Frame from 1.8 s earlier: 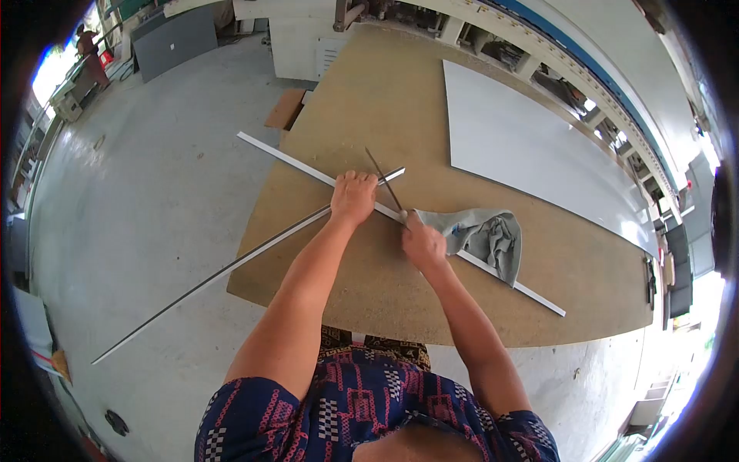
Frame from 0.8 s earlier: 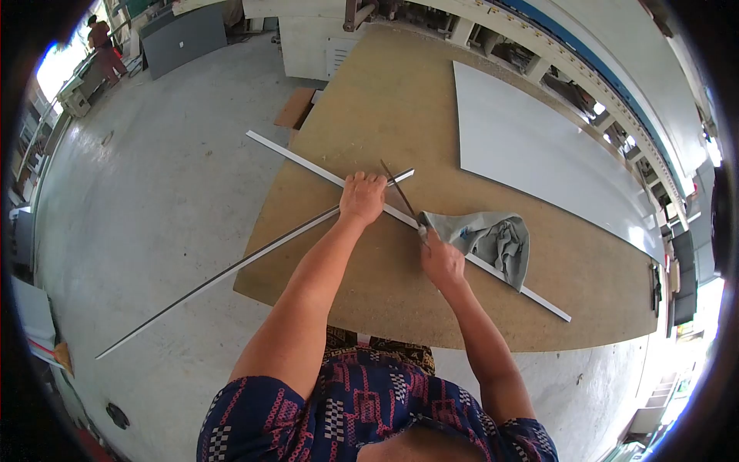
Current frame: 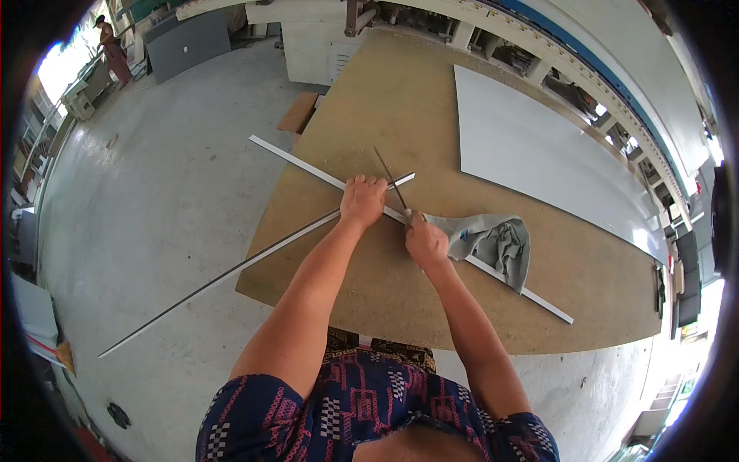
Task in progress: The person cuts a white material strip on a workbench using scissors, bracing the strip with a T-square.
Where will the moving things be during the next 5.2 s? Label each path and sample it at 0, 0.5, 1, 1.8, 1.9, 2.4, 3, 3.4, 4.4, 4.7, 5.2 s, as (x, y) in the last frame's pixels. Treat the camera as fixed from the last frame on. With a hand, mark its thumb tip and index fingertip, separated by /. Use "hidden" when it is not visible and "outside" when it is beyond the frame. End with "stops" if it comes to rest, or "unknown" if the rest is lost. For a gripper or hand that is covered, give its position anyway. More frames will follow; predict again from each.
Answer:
long white strip with dark edge: (268, 251) (271, 249) (280, 247) (291, 244) (289, 245) (290, 244) (301, 235) (322, 222) (266, 252) (254, 261) (316, 222)
metal file with wrapped handle: (402, 200) (402, 202) (397, 208) (408, 219) (398, 207) (399, 208) (398, 205) (398, 209) (413, 231) (403, 218) (488, 241)
right hand: (411, 230)/(416, 214) (412, 233)/(418, 216) (414, 233)/(419, 223) (427, 251)/(430, 238) (414, 233)/(420, 220) (414, 234)/(419, 218) (409, 230)/(416, 218) (414, 238)/(421, 223) (426, 263)/(433, 246) (416, 245)/(421, 230) (489, 277)/(505, 259)

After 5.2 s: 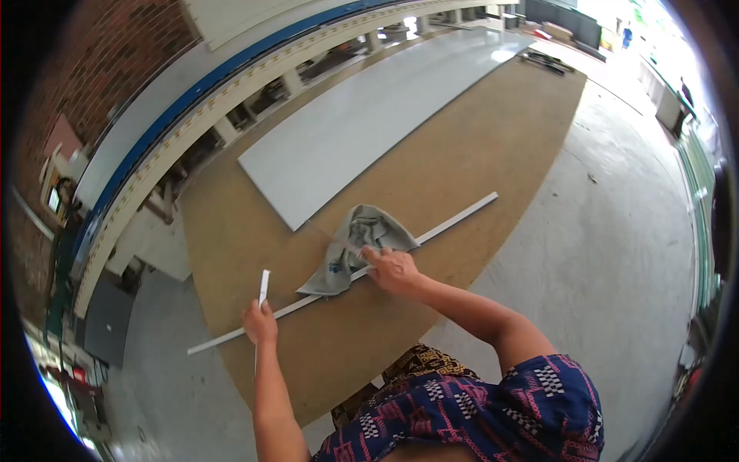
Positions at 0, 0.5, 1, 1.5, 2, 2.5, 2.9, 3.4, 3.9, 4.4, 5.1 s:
long white strip with dark edge: (255, 364) (289, 283) (274, 391) (265, 385) (267, 394) (282, 388) (292, 373) (330, 353) (348, 348) (342, 358) (329, 369)
left hand: (265, 303)/(260, 307) (287, 298)/(280, 286) (323, 326)/(322, 324) (235, 394)/(227, 392) (244, 425)/(258, 420) (243, 416)/(250, 410) (227, 407)/(229, 399) (234, 408)/(239, 401) (235, 420)/(243, 419) (242, 419)/(252, 417) (245, 419)/(250, 415)
right hand: (372, 273)/(368, 250) (373, 283)/(370, 253) (340, 311)/(333, 299) (338, 286)/(349, 281) (377, 252)/(390, 250) (458, 205)/(474, 204) (477, 202)/(484, 204) (488, 204)/(492, 209) (469, 205)/(471, 208) (463, 220)/(466, 217) (465, 219)/(466, 219)

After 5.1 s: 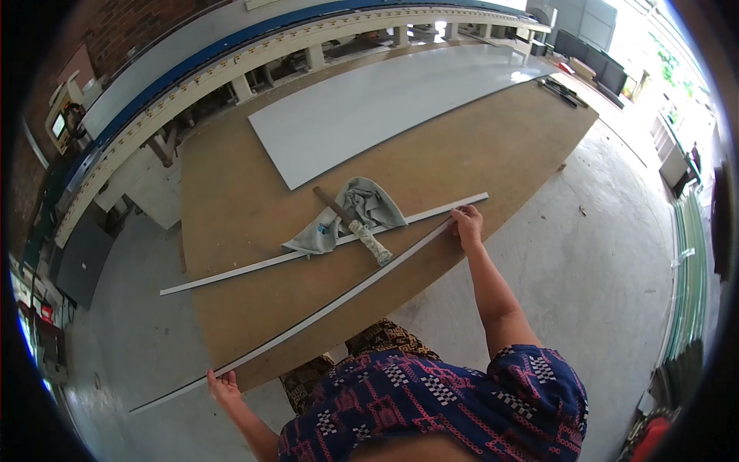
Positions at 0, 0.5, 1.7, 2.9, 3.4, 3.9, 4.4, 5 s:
long white strip with dark edge: (300, 326) (308, 320) (287, 327) (346, 291) (257, 259) (251, 285) (247, 309) (243, 333)
left hand: (205, 369)/(211, 366) (205, 367)/(214, 364) (263, 345)/(250, 341) (297, 320)/(287, 322) (248, 297)/(243, 301) (249, 307)/(248, 310) (243, 325)/(237, 332) (239, 349)/(232, 354)
right hand: (454, 209)/(456, 209) (455, 207)/(457, 208) (455, 208)/(457, 207) (446, 202)/(455, 207) (198, 167)/(208, 146) (255, 296)/(252, 284) (327, 193)/(323, 187) (314, 242)/(294, 220)

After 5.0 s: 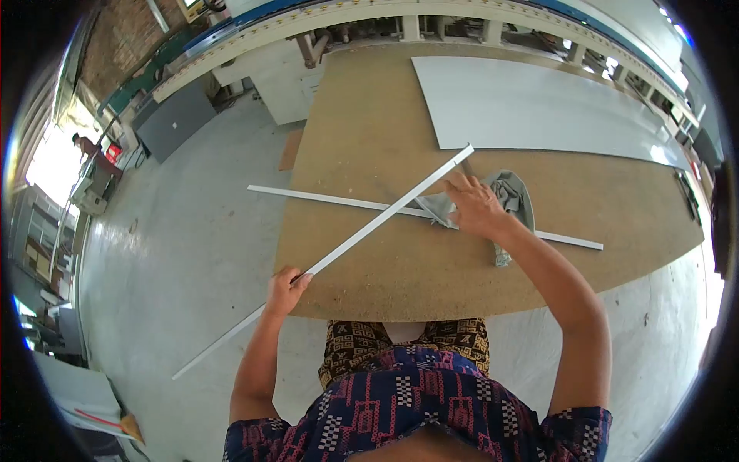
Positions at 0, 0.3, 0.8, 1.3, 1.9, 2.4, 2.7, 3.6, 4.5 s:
long white strip with dark edge: (323, 263) (315, 269) (307, 274) (306, 273) (318, 259) (319, 256) (315, 264) (316, 262) (310, 260)
metal file with wrapped handle: (494, 237) (494, 237) (494, 237) (494, 237) (485, 207) (484, 206) (483, 206) (480, 211) (457, 201)
left hand: (310, 277)/(299, 278) (305, 280)/(295, 282) (303, 280)/(295, 279) (369, 236)/(362, 227) (388, 217)/(381, 207) (416, 188)/(406, 191) (414, 193)/(406, 192) (426, 186)/(420, 182) (430, 187)/(423, 186)
right hand: (452, 215)/(444, 183) (409, 226)/(400, 195) (400, 221)/(393, 201) (406, 226)/(398, 195) (491, 242)/(495, 214) (489, 239)/(504, 219) (491, 239)/(503, 222) (492, 245)/(494, 222) (465, 222)/(476, 216)

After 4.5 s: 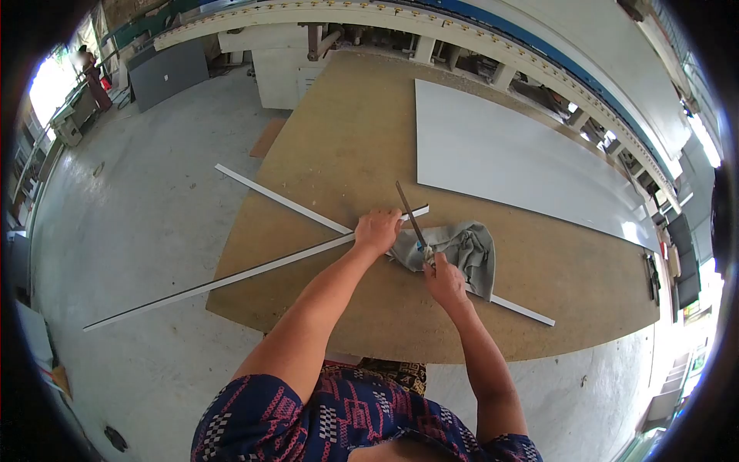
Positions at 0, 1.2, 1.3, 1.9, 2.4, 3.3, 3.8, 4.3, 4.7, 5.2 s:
metal file with wrapped handle: (424, 244) (432, 265) (427, 254) (424, 250) (431, 262) (421, 241) (418, 232) (418, 232) (430, 258) (431, 264)
right hand: (426, 267)/(439, 263) (438, 296)/(448, 291) (432, 279)/(442, 275) (431, 276)/(440, 270) (434, 294)/(443, 286) (424, 265)/(434, 260) (419, 253)/(430, 249) (422, 255)/(431, 250) (436, 287)/(444, 278) (436, 295)/(444, 289)

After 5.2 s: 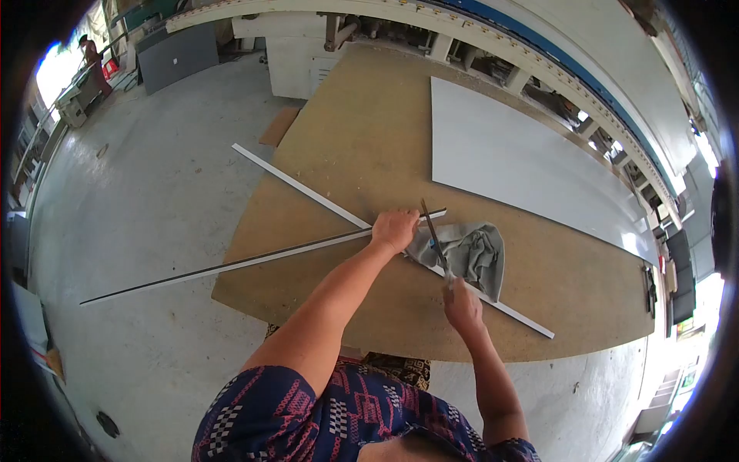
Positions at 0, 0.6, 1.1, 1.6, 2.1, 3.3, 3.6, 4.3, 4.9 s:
metal file with wrapped handle: (443, 262) (437, 248) (442, 262) (443, 271) (441, 262) (430, 234) stops
grey cloth rag: (464, 252) (464, 252) (464, 252) (464, 252) (464, 252) (464, 252) (470, 249) (474, 245) (503, 255)
right hand: (446, 293)/(455, 287) (442, 278)/(450, 271) (445, 296)/(455, 287) (447, 301)/(455, 292) (446, 295)/(454, 286) (440, 267)/(445, 255) (459, 250)/(451, 239) (477, 250)/(476, 242) (435, 269)/(443, 248)

